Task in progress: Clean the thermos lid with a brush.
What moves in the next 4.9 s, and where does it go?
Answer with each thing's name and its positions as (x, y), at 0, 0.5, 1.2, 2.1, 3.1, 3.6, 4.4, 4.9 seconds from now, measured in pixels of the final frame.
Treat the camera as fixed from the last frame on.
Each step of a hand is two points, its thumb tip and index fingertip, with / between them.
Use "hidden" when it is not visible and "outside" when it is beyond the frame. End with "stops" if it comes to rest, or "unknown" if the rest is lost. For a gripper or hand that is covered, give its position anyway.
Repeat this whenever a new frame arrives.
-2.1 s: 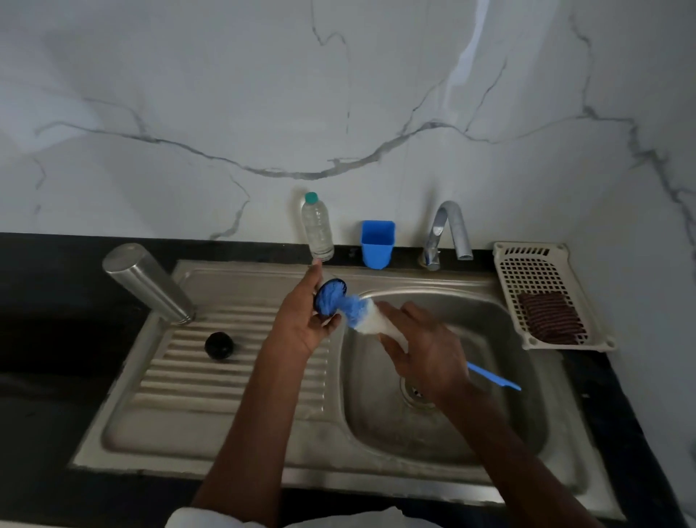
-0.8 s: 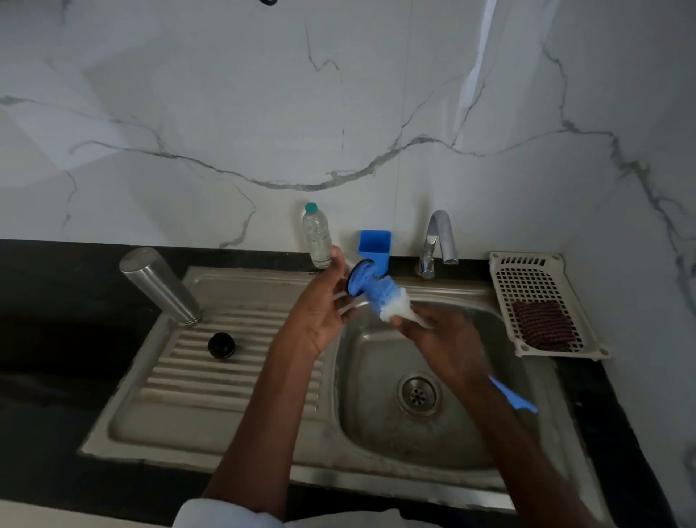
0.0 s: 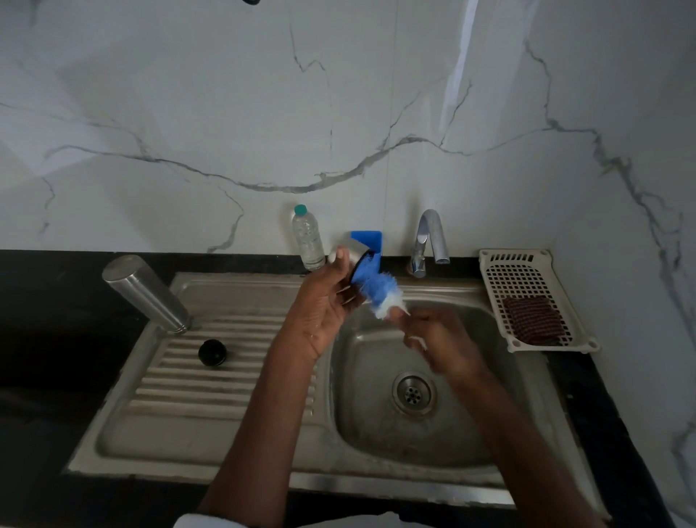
stainless steel thermos cup lid: (351, 261) (352, 265) (325, 269) (338, 283) (342, 282) (335, 256) (339, 279) (325, 283)
blue and white bottle brush: (389, 303) (390, 306) (396, 318) (390, 311) (382, 303) (406, 305) (385, 317) (372, 316)
left hand: (353, 253)/(360, 263) (352, 264)/(359, 266) (340, 270)/(331, 257) (324, 267)/(340, 272) (308, 251)/(340, 252) (285, 245)/(327, 246) (334, 285)/(344, 275) (305, 263)/(342, 284)
right hand: (397, 307)/(388, 319) (394, 315)/(394, 317) (407, 316)/(396, 337) (390, 314)/(392, 294) (381, 316)/(386, 289) (405, 311)/(408, 296) (385, 320)/(390, 298) (373, 318)/(377, 294)

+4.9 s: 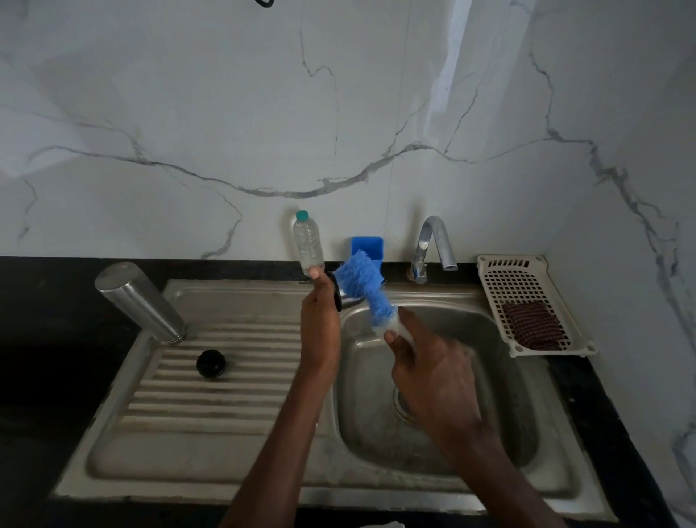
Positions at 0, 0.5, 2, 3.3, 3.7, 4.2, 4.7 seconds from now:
stainless steel thermos cup lid: (339, 292) (346, 293) (333, 301) (352, 318) (348, 304) (345, 315) (342, 286)
blue and white bottle brush: (387, 324) (380, 314) (380, 332) (402, 341) (394, 337) (387, 339) (384, 326)
left hand: (320, 271)/(354, 293) (315, 266)/(348, 264) (317, 289)/(332, 286) (340, 302)/(355, 312) (322, 281)/(350, 289) (328, 299)/(344, 297) (323, 284)/(335, 281)
right hand: (389, 327)/(392, 303) (383, 322)/(389, 294) (383, 340)/(384, 318) (407, 341)/(407, 333) (400, 349)/(401, 324) (389, 346)/(389, 337) (388, 323)/(380, 325)

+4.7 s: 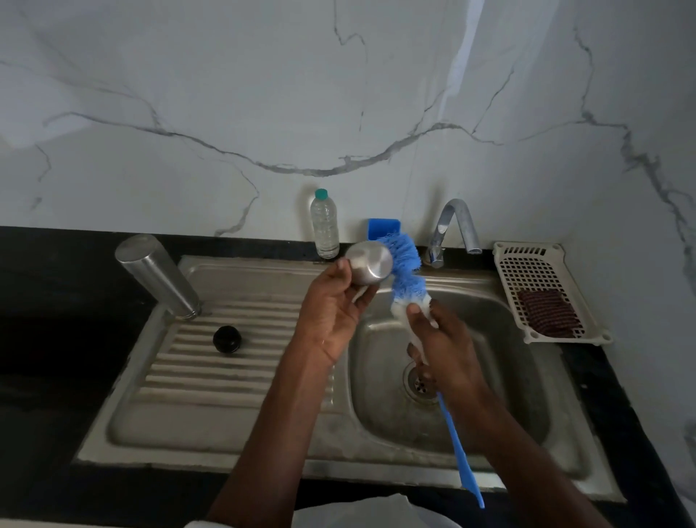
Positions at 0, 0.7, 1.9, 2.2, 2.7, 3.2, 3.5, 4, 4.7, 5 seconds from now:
stainless steel thermos cup lid: (369, 263) (324, 266) (320, 296) (330, 294) (342, 284) (363, 283) (377, 275) (361, 272) stops
blue and white bottle brush: (412, 305) (378, 328) (360, 331) (358, 329) (383, 335) (413, 312) (415, 300) (414, 311) (421, 305) (422, 296)
left hand: (351, 261)/(361, 259) (333, 277)/(338, 277) (313, 287)/(324, 287) (290, 265)/(331, 278) (336, 291)/(351, 281) (344, 271)/(362, 274) (347, 257)/(373, 260) (351, 268)/(359, 263) (356, 275)/(368, 275) (353, 270)/(361, 264)
right hand: (416, 302)/(407, 304) (382, 331)/(375, 336) (365, 332)/(364, 328) (357, 339)/(366, 311) (387, 331)/(377, 332) (419, 325)/(417, 304) (417, 317)/(418, 295) (421, 310)/(414, 309) (425, 303)/(420, 295) (427, 294)/(422, 295)

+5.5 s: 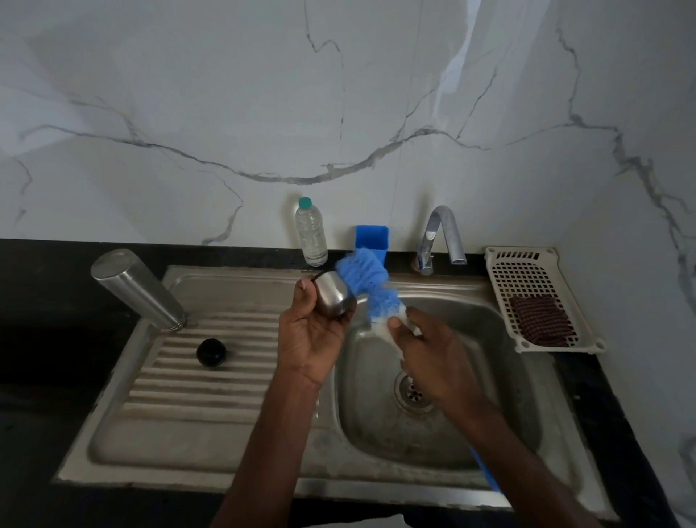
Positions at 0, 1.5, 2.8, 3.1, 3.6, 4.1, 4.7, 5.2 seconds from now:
stainless steel thermos cup lid: (333, 294) (330, 312) (333, 308) (332, 306) (342, 296) (335, 309) (340, 330) (327, 346)
blue and white bottle brush: (388, 318) (385, 338) (383, 342) (386, 342) (397, 329) (383, 338) (398, 357) (426, 357)
left hand: (318, 283)/(323, 269) (322, 290)/(338, 284) (325, 282)/(338, 278) (320, 282)/(340, 280) (324, 290)/(346, 284) (315, 292)/(328, 286) (333, 315)/(340, 305) (311, 338)/(321, 326)
right hand: (393, 318)/(387, 312) (390, 334)/(384, 328) (392, 341)/(386, 334) (389, 347)/(385, 335) (402, 328)/(395, 325) (388, 348)/(388, 326) (400, 356)/(394, 348) (432, 361)/(427, 337)

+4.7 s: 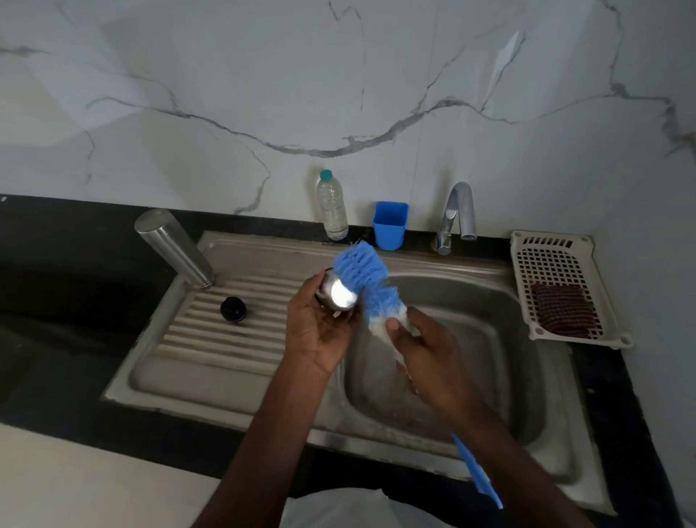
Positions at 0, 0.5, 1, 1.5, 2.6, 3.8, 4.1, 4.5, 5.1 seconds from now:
stainless steel thermos cup lid: (338, 291) (326, 304) (331, 308) (320, 292) hidden (220, 279) stops
blue and white bottle brush: (388, 318) (415, 321) (387, 331) (363, 328) (283, 309) (341, 300) (331, 303) (334, 291) (337, 297)
black thermos stopper: (233, 309) (233, 309) (233, 309) (233, 309) (233, 309) (293, 280) (297, 287) (305, 279) (308, 276)
left hand: (333, 276)/(344, 270) (310, 294)/(323, 287) (327, 285)/(332, 286) (308, 281)/(321, 276) (238, 283)/(243, 271) (281, 272)/(297, 274) (292, 264)/(310, 274) (293, 260)/(312, 268) (300, 264)/(312, 276)
right hand: (388, 316)/(387, 311) (420, 324)/(418, 302) (392, 314)/(387, 315) (372, 324)/(359, 330) (283, 303)/(286, 316) (346, 302)/(357, 279) (333, 315)/(338, 284) (336, 309)/(339, 276) (339, 306)/(346, 276)

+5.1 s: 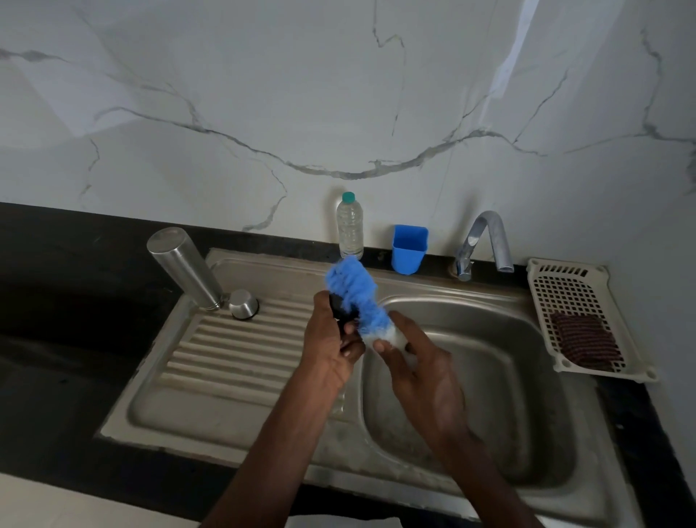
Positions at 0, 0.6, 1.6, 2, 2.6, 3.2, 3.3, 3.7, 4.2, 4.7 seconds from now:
blue and white bottle brush: (381, 333) (390, 337) (404, 338) (376, 327) (382, 327) (407, 335) (405, 340) (392, 335) (418, 327) (418, 330)
black thermos stopper: (344, 308) (344, 314) (349, 316) (333, 310) (342, 305) (362, 315) (348, 318) (347, 304) (359, 285) (368, 303)
left hand: (333, 294)/(348, 308) (324, 291)/(345, 310) (335, 287)/(348, 308) (314, 293)/(330, 307) (327, 290)/(343, 310) (340, 290)/(353, 309) (335, 291)/(346, 308) (332, 287)/(351, 302) (342, 279)/(361, 292) (353, 278)/(371, 301)
right hand: (383, 343)/(389, 311) (398, 348)/(397, 315) (408, 333)/(403, 322) (378, 341)/(382, 307) (387, 326)/(378, 326) (412, 332)/(403, 331) (412, 338)/(406, 324) (392, 343)/(399, 304) (419, 326)/(409, 324) (425, 323)/(410, 333)

